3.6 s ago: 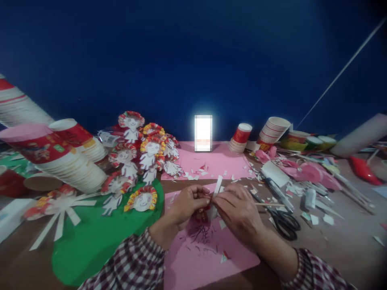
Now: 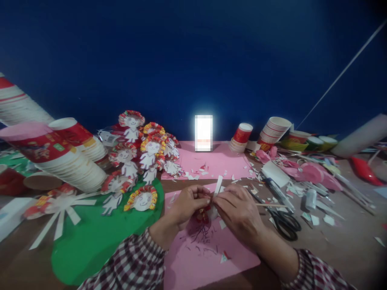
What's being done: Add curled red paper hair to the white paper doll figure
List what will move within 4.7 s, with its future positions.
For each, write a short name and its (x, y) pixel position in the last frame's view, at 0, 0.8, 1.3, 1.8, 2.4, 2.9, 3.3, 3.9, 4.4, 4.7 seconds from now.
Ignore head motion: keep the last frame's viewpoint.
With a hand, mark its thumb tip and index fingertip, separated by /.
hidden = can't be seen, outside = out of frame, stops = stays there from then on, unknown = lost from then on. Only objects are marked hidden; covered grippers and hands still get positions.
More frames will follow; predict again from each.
white paper cutout with strips and red curls: (210, 210) (210, 210) (210, 210) (210, 210) (210, 210) (210, 209) (210, 208) (211, 202) stops
thin wooden stick: (258, 205) (258, 205) (258, 205) (258, 205) (259, 203) (258, 202) (258, 200) (267, 197) (237, 194) (245, 198)
left hand: (213, 202)/(209, 194) (213, 201)/(209, 194) (213, 201)/(209, 194) (213, 202)/(209, 194) (213, 201)/(209, 194) (213, 201)/(209, 194) (213, 200)/(208, 193) (209, 193)/(202, 188) stops
right hand: (217, 204)/(213, 201) (217, 203)/(213, 201) (218, 204)/(213, 201) (218, 203)/(214, 201) (218, 204)/(213, 201) (218, 203)/(214, 202) (220, 202)/(215, 201) (231, 195)/(225, 189) (233, 189)/(231, 181) (233, 191)/(226, 181)

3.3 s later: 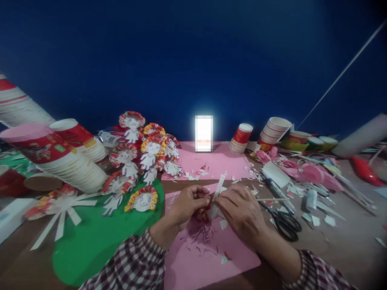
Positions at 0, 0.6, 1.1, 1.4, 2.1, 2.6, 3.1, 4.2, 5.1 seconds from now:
white paper cutout with strips and red curls: (210, 209) (211, 202) (211, 202) (212, 203) (212, 204) (213, 207) (213, 209) (211, 216) (210, 224)
thin wooden stick: (259, 201) (267, 197) (238, 194) (245, 199) (267, 212) (266, 212) (266, 212) (262, 212) (256, 210)
left hand: (213, 201)/(208, 193) (210, 194)/(202, 188) (209, 193)/(202, 189) (211, 194)/(203, 190) (212, 195)/(205, 191) (213, 198)/(208, 193) (210, 203)/(212, 191) (215, 196)/(214, 193) (211, 190)/(206, 192)
right hand: (220, 203)/(216, 201) (231, 195)/(225, 189) (233, 190)/(232, 182) (233, 192)/(227, 181) (223, 201)/(217, 191) (226, 200)/(219, 193) (224, 202)/(218, 196) (221, 206)/(218, 204) (218, 214)/(214, 213)

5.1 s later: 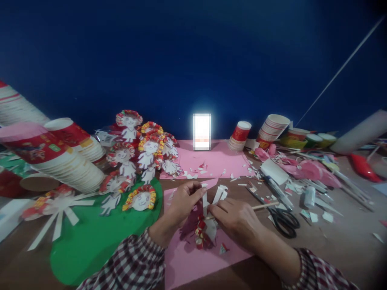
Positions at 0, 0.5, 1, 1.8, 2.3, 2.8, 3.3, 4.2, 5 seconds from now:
white paper cutout with strips and red curls: (208, 222) (208, 222) (208, 223) (209, 224) (209, 225) (209, 226) (210, 227) (213, 231) (215, 233)
thin wooden stick: (254, 208) (254, 208) (254, 208) (253, 208) (253, 207) (253, 207) (258, 207) (262, 204) (261, 200)
left hand: (209, 189)/(204, 191) (206, 185)/(205, 189) (204, 186)/(203, 189) (205, 187)/(205, 188) (205, 187)/(204, 188) (208, 189)/(207, 187) (207, 189)/(207, 188) (212, 198)/(215, 193) (213, 198)/(214, 195)
right hand: (217, 212)/(213, 211) (218, 213)/(213, 212) (216, 213)/(212, 212) (216, 213)/(212, 213) (216, 213)/(212, 213) (216, 212)/(213, 212) (215, 210)/(216, 208) (222, 199)/(217, 192) (222, 199)/(217, 194)

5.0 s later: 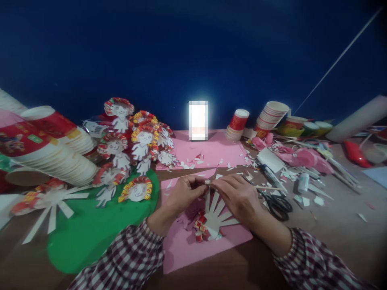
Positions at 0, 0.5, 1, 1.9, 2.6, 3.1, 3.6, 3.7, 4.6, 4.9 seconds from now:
left hand: (210, 187)/(210, 184) (209, 186)/(211, 184) (210, 186)/(211, 184) (209, 183)/(208, 191) (209, 186)/(211, 188) (210, 187)/(212, 189) (210, 189)/(212, 188) (210, 189)/(212, 187) (211, 189)/(212, 191) (210, 190)/(211, 190)

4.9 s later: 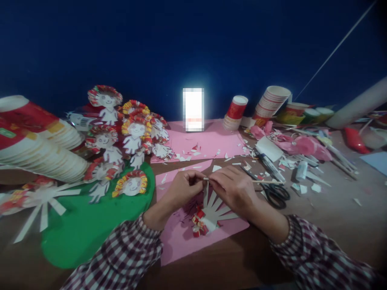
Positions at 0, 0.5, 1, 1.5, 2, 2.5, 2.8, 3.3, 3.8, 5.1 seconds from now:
white paper cutout with strips and red curls: (209, 213) (209, 214) (209, 214) (209, 212) (208, 210) (208, 209) (208, 209) (208, 208) (206, 205) (205, 209)
left hand: (207, 182)/(208, 182) (207, 183)/(207, 186) (209, 179)/(205, 188) (207, 179)/(207, 185) (206, 180)/(208, 180) (206, 181)/(208, 180) (207, 182)/(209, 179) (207, 175)/(201, 189) (207, 178)/(208, 174) (204, 181)/(209, 181)

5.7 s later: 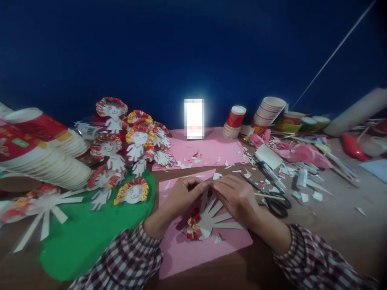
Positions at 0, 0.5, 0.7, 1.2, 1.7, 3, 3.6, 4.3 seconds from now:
left hand: (208, 184)/(208, 191) (207, 185)/(209, 189) (207, 185)/(209, 188) (207, 188)/(210, 188) (206, 190)/(206, 195) (206, 187)/(210, 187) (206, 190)/(210, 187) (208, 185)/(203, 198)

